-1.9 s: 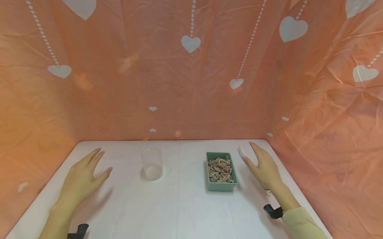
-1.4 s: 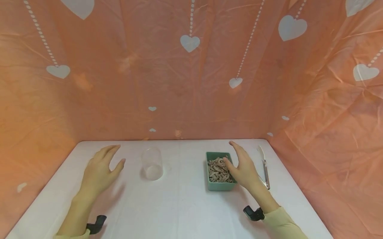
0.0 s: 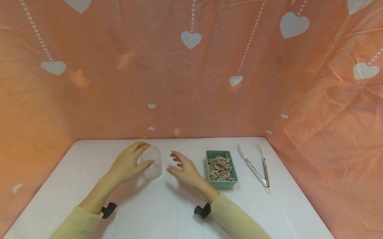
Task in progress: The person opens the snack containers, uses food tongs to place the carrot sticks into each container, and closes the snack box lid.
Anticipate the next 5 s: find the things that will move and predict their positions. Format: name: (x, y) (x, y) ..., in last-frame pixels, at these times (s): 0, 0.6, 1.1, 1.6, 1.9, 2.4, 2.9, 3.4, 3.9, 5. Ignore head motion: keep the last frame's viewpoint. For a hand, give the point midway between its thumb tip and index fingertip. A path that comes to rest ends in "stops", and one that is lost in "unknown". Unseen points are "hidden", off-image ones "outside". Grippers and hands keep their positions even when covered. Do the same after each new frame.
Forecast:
right hand: (166, 160) (154, 163) (150, 162) stops

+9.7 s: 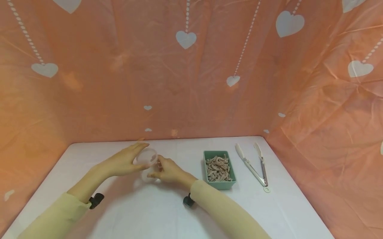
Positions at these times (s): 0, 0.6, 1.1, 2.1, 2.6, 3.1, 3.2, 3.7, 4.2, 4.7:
clear round plastic lid: (147, 157) (146, 156) (147, 157) (146, 157) (146, 156) (146, 157) (146, 157) (146, 157) (145, 156) (129, 155)
left hand: (146, 155) (147, 156) (142, 157) (142, 157) (145, 157) (145, 157) (145, 158) (145, 157) (143, 154) (128, 155)

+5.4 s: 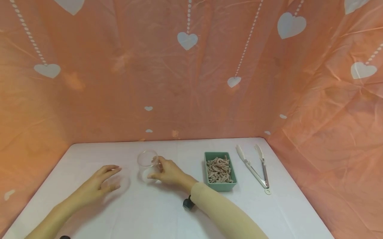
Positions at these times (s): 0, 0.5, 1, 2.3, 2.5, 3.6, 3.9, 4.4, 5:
clear round plastic lid: (118, 179) (121, 188) (121, 189) hidden hidden hidden hidden hidden hidden
left hand: (118, 178) (120, 189) (121, 191) (142, 162) (143, 162) stops
right hand: (148, 171) (148, 171) (148, 171) (170, 159) (188, 155) (261, 158) (258, 165) (254, 171) (256, 168)

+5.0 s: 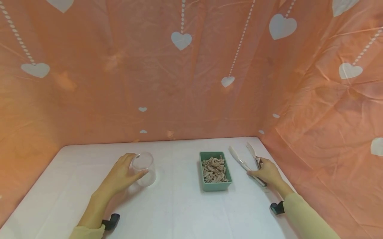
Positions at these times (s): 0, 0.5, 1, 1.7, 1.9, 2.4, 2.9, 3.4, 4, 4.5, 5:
white and steel food tongs: (250, 165) (249, 162) (253, 155) (248, 159) (245, 162) (240, 160) (237, 158) (234, 158) (235, 157) (237, 153) (235, 152)
bunch of brownish dried carrot sticks: hidden hidden hidden hidden hidden hidden hidden (209, 162) (209, 161) (211, 156) (209, 154)
right hand: (251, 167) (254, 163) (256, 158) (251, 161) (248, 163) (244, 161) (240, 160) (239, 160) (242, 158) (243, 155) (243, 154)

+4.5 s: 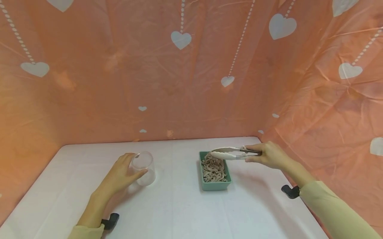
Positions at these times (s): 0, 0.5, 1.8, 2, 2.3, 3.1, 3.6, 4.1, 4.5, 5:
white and steel food tongs: (237, 153) (235, 151) (221, 143) (215, 142) (207, 141) (187, 140) (172, 142) (163, 145) (160, 147) (160, 150)
bunch of brownish dried carrot sticks: (211, 156) (209, 154) (197, 147) (192, 146) (184, 146) (163, 147) (149, 149) (139, 150) (137, 152) (138, 155)
right hand: (243, 155) (243, 154) (228, 145) (222, 145) (215, 144) (194, 143) (181, 144) (172, 146) (169, 149) (169, 152)

